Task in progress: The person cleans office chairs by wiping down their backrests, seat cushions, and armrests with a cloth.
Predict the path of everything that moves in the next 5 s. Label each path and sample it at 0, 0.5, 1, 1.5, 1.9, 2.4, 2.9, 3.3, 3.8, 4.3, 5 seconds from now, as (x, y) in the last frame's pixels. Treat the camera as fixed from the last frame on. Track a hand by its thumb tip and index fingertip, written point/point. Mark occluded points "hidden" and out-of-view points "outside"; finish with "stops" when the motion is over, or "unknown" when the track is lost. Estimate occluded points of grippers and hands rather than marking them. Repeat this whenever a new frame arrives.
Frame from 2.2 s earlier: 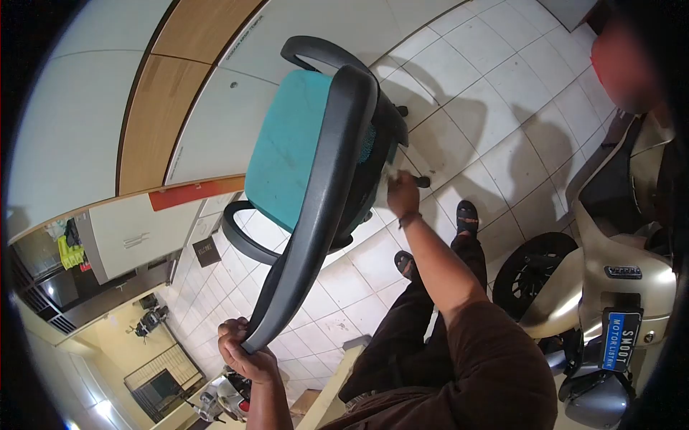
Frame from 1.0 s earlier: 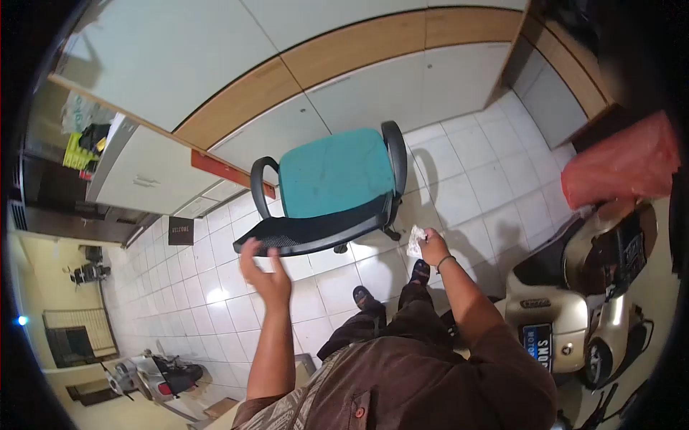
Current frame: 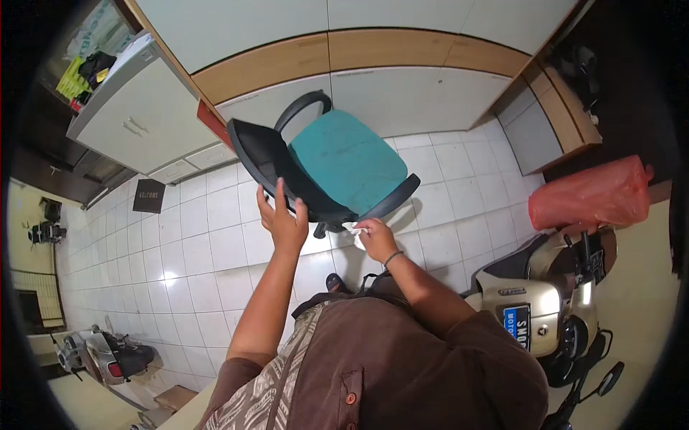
office chair with teal seat: (323, 172) (329, 164) (334, 160) (347, 168) (351, 178) (348, 172) (341, 172) (333, 171) (337, 154) (352, 159) (365, 175)
small white cloth: (355, 233) (405, 194) (333, 230) (351, 238) (371, 228) (398, 210) (402, 208) (407, 189) (401, 196) (393, 204) (406, 216)
left hand: (297, 200)/(281, 182) (271, 192)/(276, 178) (270, 195)/(273, 178) (273, 196)/(275, 181) (273, 193)/(271, 178) (269, 196)/(267, 182) (265, 193)/(258, 183) (250, 205)/(246, 195) (282, 197)/(275, 192) (302, 206)/(293, 205) (332, 204)/(315, 199)
right hand: (362, 231)/(360, 227) (405, 197)/(404, 197) (332, 235)/(330, 234) (347, 235)/(346, 233) (372, 220)/(371, 215) (399, 207)/(399, 201) (401, 205)/(400, 202) (408, 189)/(409, 186) (350, 220)/(344, 216) (398, 204)/(395, 198) (409, 212)/(407, 211)

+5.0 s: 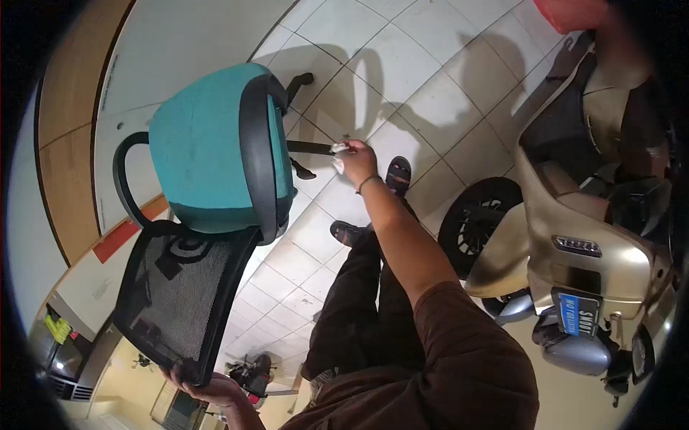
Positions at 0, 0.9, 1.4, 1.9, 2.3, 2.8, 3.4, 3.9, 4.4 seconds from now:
office chair with teal seat: (210, 199) (214, 177) (198, 189) (143, 235) (115, 298) (161, 244) (164, 225) (165, 213) (181, 174)
small white cloth: (339, 156) (300, 158) (315, 163) (369, 195) (386, 176) (363, 233) (336, 294) (441, 246) (276, 82)
left hand: (182, 386)/(176, 364) (184, 386)/(174, 365) (186, 388)/(174, 367) (171, 379)/(158, 355) (150, 351)/(132, 344) (134, 327)/(115, 317) (189, 289)/(194, 291) (218, 287)/(207, 291) (231, 267)/(222, 264)
right hand: (338, 147)/(337, 145) (300, 160)/(303, 155) (314, 162)/(316, 160) (365, 191)/(366, 191) (380, 179)/(381, 161) (301, 246)/(290, 223) (326, 294)/(312, 268) (433, 254)/(442, 217) (258, 76)/(274, 40)

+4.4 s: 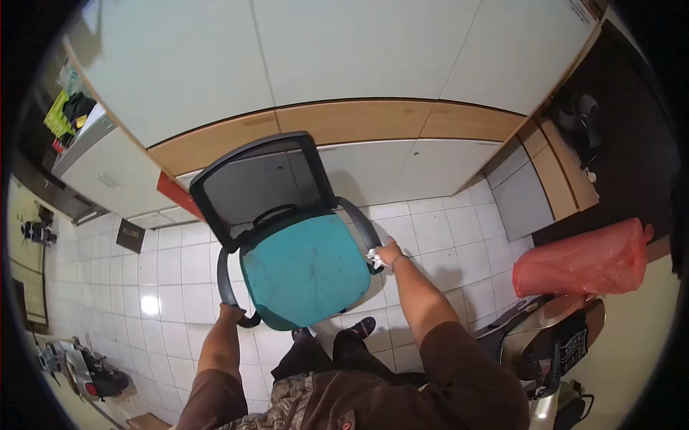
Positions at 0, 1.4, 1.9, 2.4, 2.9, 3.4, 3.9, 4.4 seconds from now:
office chair with teal seat: (291, 242) (332, 244) (359, 231) (369, 215) (383, 209) stops
small white cloth: (375, 258) (411, 280) (438, 262) (449, 242) (406, 306) (435, 341) (433, 356) (425, 299)
left hand: (246, 310)/(235, 302) (272, 304)/(264, 302) (305, 289)/(293, 286) (327, 273)/(314, 274) (336, 261)/(325, 261) (341, 258)/(324, 254) (318, 280)/(295, 272) (305, 383)/(300, 394)
right hand: (375, 251)/(388, 239) (416, 272)/(416, 268) (443, 255)/(441, 254) (455, 238)/(460, 235) (409, 304)/(412, 302) (429, 342)/(433, 337) (436, 360)/(434, 355) (421, 294)/(418, 290)

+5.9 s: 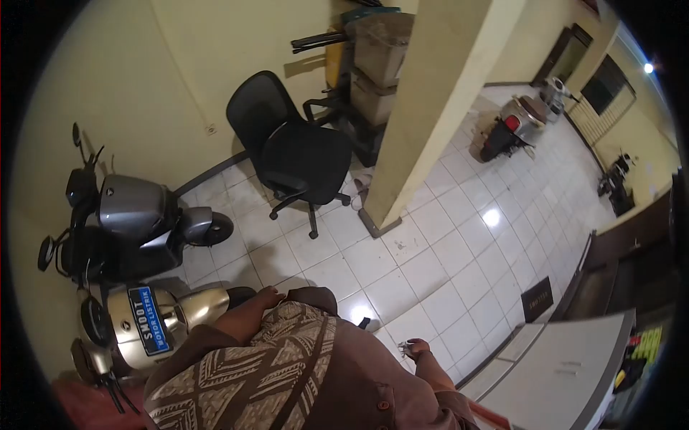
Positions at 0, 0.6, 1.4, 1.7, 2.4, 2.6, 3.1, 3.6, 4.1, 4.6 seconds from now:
black office chair: (293, 147) (293, 147) (289, 148) (289, 157) (281, 138) (281, 135) (289, 133) stops
small white cloth: (406, 349) (387, 287) (398, 270) (384, 261) (294, 165) (280, 110) (237, 105) (247, 95) (260, 136) (265, 169)
left hand: (286, 296)/(277, 299) (285, 214)/(271, 219) (285, 181)/(267, 194) (279, 197)/(262, 198) (233, 124)/(227, 121) (233, 107)/(233, 106) stops
right hand: (404, 344)/(403, 339) (385, 286)/(384, 286) (392, 267)/(389, 269) (381, 258)/(376, 260) (297, 162)/(298, 159) (284, 107)/(284, 107) (239, 109)/(241, 106) (248, 100)/(251, 95) (258, 139)/(262, 134) (265, 164)/(267, 163)

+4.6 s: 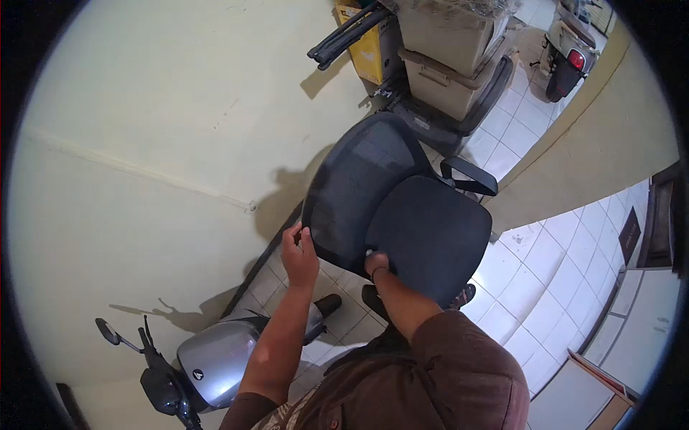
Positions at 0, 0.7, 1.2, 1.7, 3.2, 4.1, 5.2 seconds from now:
small white cloth: (370, 254) (370, 234) (371, 220) (316, 223) (391, 149) (432, 215) (381, 198)
left hand: (306, 230)/(301, 226) (308, 232)/(300, 226) (307, 232)/(299, 226) (307, 234)/(298, 228) (306, 241)/(298, 235) (387, 290)/(366, 275) (366, 286)/(370, 277)
right hand: (367, 248)/(368, 244) (369, 236)/(374, 229) (365, 223)/(366, 219) (329, 234)/(325, 227) (392, 156)/(395, 148) (430, 214)/(432, 208) (382, 202)/(384, 200)

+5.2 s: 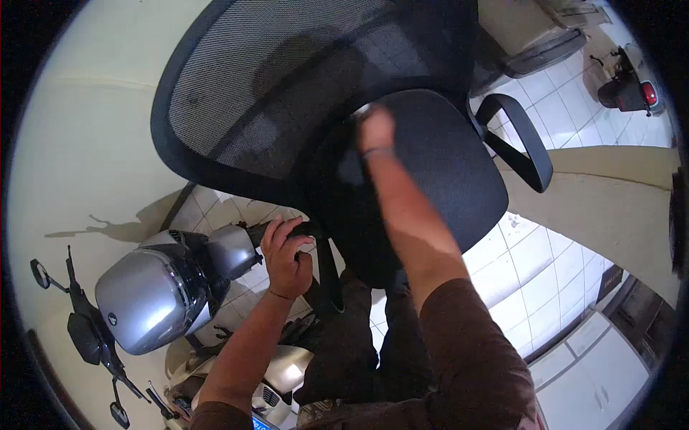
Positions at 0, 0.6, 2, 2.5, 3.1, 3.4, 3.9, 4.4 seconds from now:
black office chair: (366, 145) (377, 145) (388, 146) (394, 149) (383, 147) stops
small white cloth: (363, 112) (387, 118) (372, 258) (360, 285) (475, 155) (408, 230) (438, 237) (481, 212)
left hand: (299, 253)/(308, 242) (290, 237)/(297, 226) (286, 228)/(289, 217) (289, 227)/(291, 216) (289, 222)/(293, 211) stops
right hand: (362, 119)/(367, 117) (382, 133)/(387, 127) (381, 262)/(382, 251) (368, 276)/(373, 268) (464, 163)/(470, 154) (424, 233)/(419, 225) (442, 249)/(440, 245) (476, 222)/(480, 213)

